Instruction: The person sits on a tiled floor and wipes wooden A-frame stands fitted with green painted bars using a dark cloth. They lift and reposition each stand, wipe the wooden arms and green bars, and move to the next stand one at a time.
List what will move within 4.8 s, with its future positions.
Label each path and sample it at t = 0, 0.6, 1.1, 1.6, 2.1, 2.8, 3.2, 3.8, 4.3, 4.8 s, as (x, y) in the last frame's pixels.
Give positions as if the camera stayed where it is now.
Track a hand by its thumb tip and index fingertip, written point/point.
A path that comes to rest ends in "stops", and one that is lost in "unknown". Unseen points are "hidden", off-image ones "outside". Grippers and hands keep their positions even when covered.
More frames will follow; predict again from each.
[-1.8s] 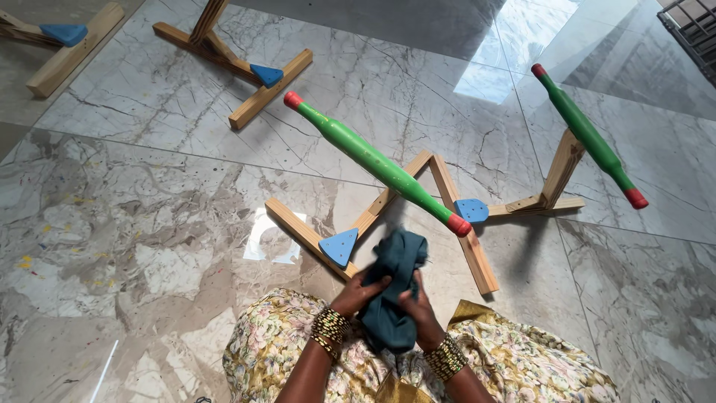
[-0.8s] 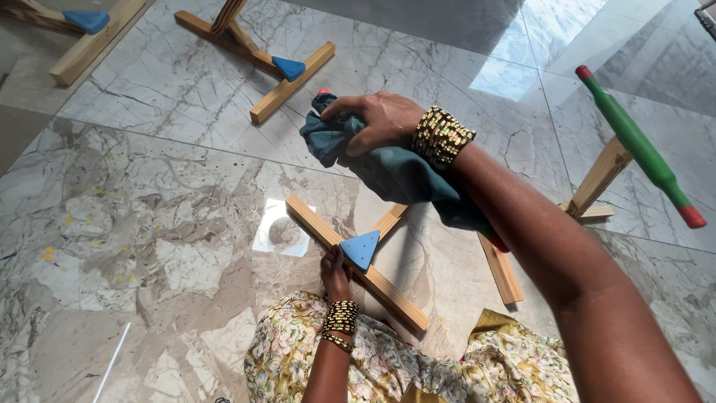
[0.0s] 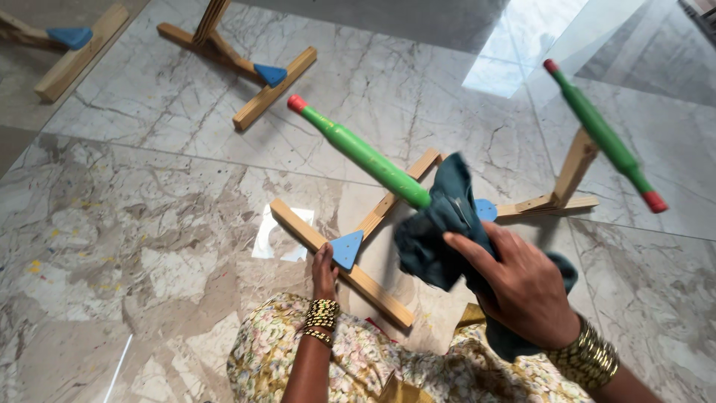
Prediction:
dark teal cloth: (453, 241) (495, 324) (513, 327) (483, 279) (493, 281) (480, 274) (395, 118) (430, 227) (520, 299) (409, 267)
wooden stand with green bar and triangular blue plate: (383, 204) (410, 198) (395, 192) (391, 184) (388, 175) (390, 194) (367, 175) (394, 178) (413, 192) (389, 177)
wooden stand with green bar and rounded blue plate: (573, 170) (573, 170) (573, 170) (566, 174) (588, 159) (600, 146) stops
left hand: (327, 245)/(326, 243) (487, 229)/(468, 207) (381, 207)/(388, 192) (318, 231)/(321, 219) (330, 200)/(324, 192) (309, 169)/(303, 121) (332, 163)/(318, 123) (330, 165)/(319, 124) (308, 157)/(315, 136) (419, 248)/(409, 237)
right hand: (477, 283)/(456, 238) (520, 343)/(527, 300) (520, 328)/(516, 293) (479, 269)/(475, 257) (499, 275)/(503, 254) (493, 262)/(490, 239) (407, 131)/(420, 89) (404, 241)/(427, 225) (504, 292)/(520, 283) (442, 284)/(441, 254)

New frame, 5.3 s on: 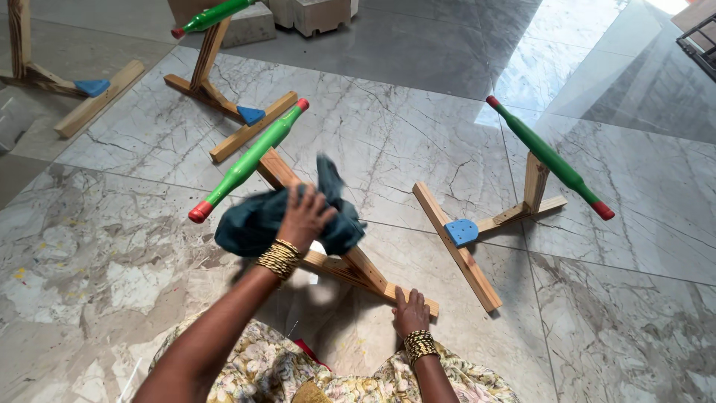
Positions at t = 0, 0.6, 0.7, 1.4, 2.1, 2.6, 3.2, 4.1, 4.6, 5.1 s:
dark teal cloth: (285, 221) (314, 290) (285, 289) (276, 239) (317, 196) (297, 230) (270, 296) (271, 164) (337, 245) (420, 300)
wooden stand with green bar and triangular blue plate: (313, 213) (316, 219) (320, 223) (324, 228) (335, 240) (339, 240) (329, 222) (294, 221) (307, 210) (317, 219)
left hand: (322, 221)/(334, 208) (317, 306)/(319, 284) (297, 310)/(284, 282) (282, 253)/(271, 230) (311, 211)/(310, 200) (287, 240)/(293, 218) (274, 323)/(281, 304) (240, 185)/(230, 168) (236, 198)/(228, 175) (235, 193)/(230, 173)
right hand: (392, 310)/(398, 284) (398, 313)/(402, 287) (392, 313)/(400, 286) (387, 317)/(403, 286) (390, 324)/(407, 289) (388, 321)/(407, 288) (383, 316)/(402, 280) (271, 194)/(278, 145) (328, 265)/(353, 241) (422, 327)/(433, 292)

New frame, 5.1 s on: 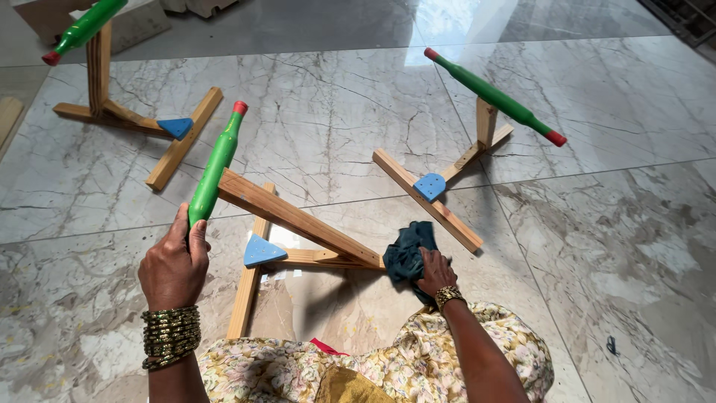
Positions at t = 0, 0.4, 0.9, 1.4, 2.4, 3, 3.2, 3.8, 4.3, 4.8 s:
dark teal cloth: (411, 257) (380, 275) (213, 177) (230, 125) (415, 247) (395, 270) (369, 275) (386, 230) (439, 226) (318, 277)
wooden stand with green bar and triangular blue plate: (296, 219) (294, 219) (282, 208) (262, 205) (293, 220) (267, 218) (238, 217) (157, 218) (153, 227) (160, 215)
wooden stand with green bar and rounded blue plate: (486, 125) (486, 125) (486, 125) (486, 125) (486, 125) (486, 125) (486, 125) (486, 125) (476, 131) (373, 196)
left hand: (202, 222)/(187, 202) (206, 219)/(189, 201) (218, 235)/(205, 216) (213, 219)/(194, 197) (200, 217)/(183, 198) (301, 284)/(299, 285) (317, 291)/(304, 286) (300, 294)/(261, 287) (308, 298)/(272, 290) (280, 277)/(260, 274)
right hand: (419, 281)/(420, 247) (373, 287)/(385, 248) (213, 192)/(210, 148) (224, 123)/(233, 104) (410, 272)/(414, 247) (381, 295)/(398, 269) (353, 300)/(371, 273) (395, 244)/(405, 217) (430, 244)/(442, 220) (306, 302)/(329, 275)

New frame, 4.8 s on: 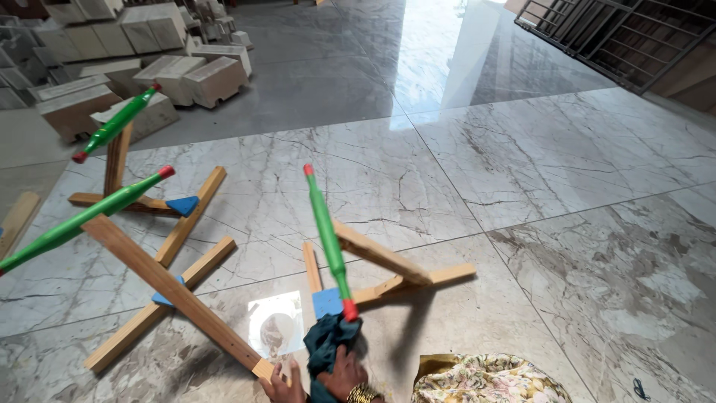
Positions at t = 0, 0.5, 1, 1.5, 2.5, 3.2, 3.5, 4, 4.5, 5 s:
dark teal cloth: (330, 345) (360, 359) (345, 240) (379, 276) (373, 362) (295, 283) (364, 319) (345, 347) (301, 383) (322, 259)
wooden stand with green bar and triangular blue plate: (173, 293) (158, 293) stops
wooden stand with green bar and rounded blue plate: (378, 255) (349, 276) (346, 284) (376, 270) (378, 276) (362, 265) (363, 272) (364, 272) (365, 273) (367, 278)
left hand: (292, 348)/(271, 346) (339, 297)/(288, 261) (310, 314)/(298, 254) (304, 317)/(292, 258) (333, 337)/(322, 320) (314, 306)/(294, 282) (380, 321)/(381, 296) (333, 370)/(344, 343) (301, 384)/(314, 356) (339, 261)/(338, 252)
right hand: (319, 374)/(341, 341) (365, 360)/(363, 336) (338, 276)/(345, 222) (369, 301)/(380, 262) (374, 388)/(383, 320) (385, 263)/(382, 265) (393, 275)/(387, 283) (394, 275)/(389, 285) (393, 275)/(389, 285) (396, 283)/(389, 292)

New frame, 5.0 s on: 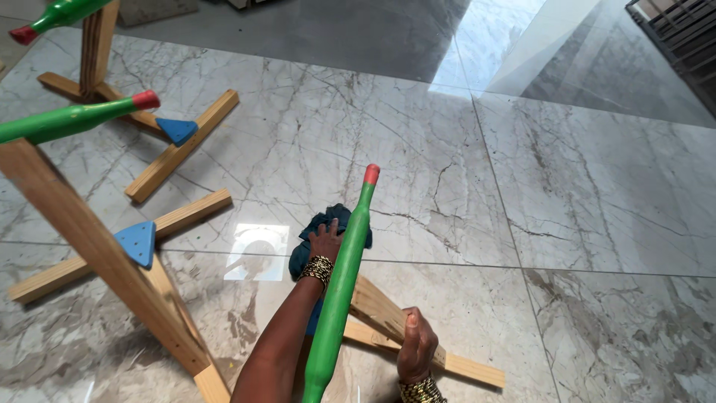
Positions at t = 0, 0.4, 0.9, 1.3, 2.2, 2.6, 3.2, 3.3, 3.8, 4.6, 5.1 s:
dark teal cloth: (328, 237) (308, 259) (235, 317) (368, 214) (337, 361) (360, 211) (346, 234) (334, 302) outside (369, 279) (485, 340)
wooden stand with green bar and rounded blue plate: (386, 313) (383, 305) (375, 279) (375, 278) (379, 281) (377, 284) (373, 285) (377, 289) (384, 291) (398, 323) (404, 326)
left hand: (346, 246)/(347, 233) (330, 280)/(329, 260) (235, 334)/(233, 292) (354, 250)/(365, 206) outside/(335, 372) (350, 246)/(358, 203) (337, 286)/(341, 229) (328, 351)/(331, 288) outside (358, 369)/(357, 312) (353, 369)/(360, 326)
right hand: (415, 317)/(401, 318) (410, 304)/(396, 306) (401, 282)/(390, 284) (398, 278)/(390, 271) (399, 280)/(390, 275) (402, 283)/(393, 277) (398, 283)/(386, 280) (397, 279)/(387, 276) (434, 318)/(424, 282) (347, 307)/(380, 288) (466, 342)/(481, 321)

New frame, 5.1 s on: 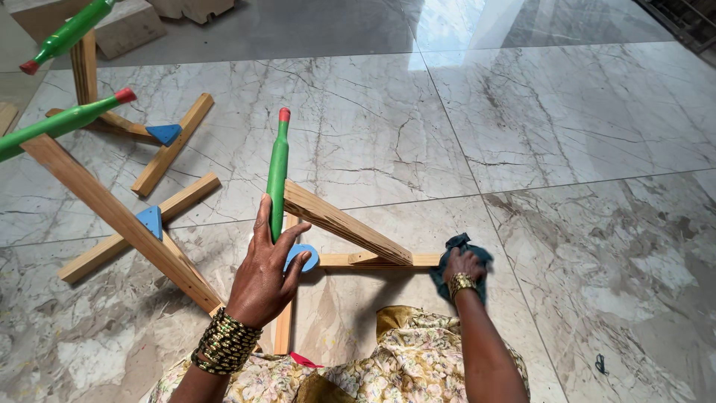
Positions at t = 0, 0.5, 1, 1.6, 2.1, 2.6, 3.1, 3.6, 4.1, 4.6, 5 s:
dark teal cloth: (461, 263) (391, 292) (306, 255) (384, 259) (337, 275) (303, 342) (569, 310) (361, 341) (570, 245) (460, 236) (396, 297)
wooden stand with green bar and rounded blue plate: (347, 225) (340, 226) (363, 224) (359, 221) (351, 226) stops
left hand: (307, 256)/(307, 224) (266, 243)/(280, 217) (308, 338)/(288, 310) (313, 332)/(291, 303) (276, 294)/(285, 294) (252, 298)/(276, 292) (272, 293)/(289, 293) (278, 293)/(292, 296) (281, 295)/(291, 297) (349, 303)/(344, 282) (367, 311)/(378, 307)
right hand: (444, 268)/(455, 249) (368, 316)/(371, 290) (311, 271)/(314, 235) (373, 260)/(371, 241) (353, 292)/(365, 249) (328, 360)/(319, 334) (507, 325)/(573, 363) (369, 331)/(367, 297) (486, 266)/(510, 247) (480, 300)/(513, 281) (400, 319)/(401, 294)

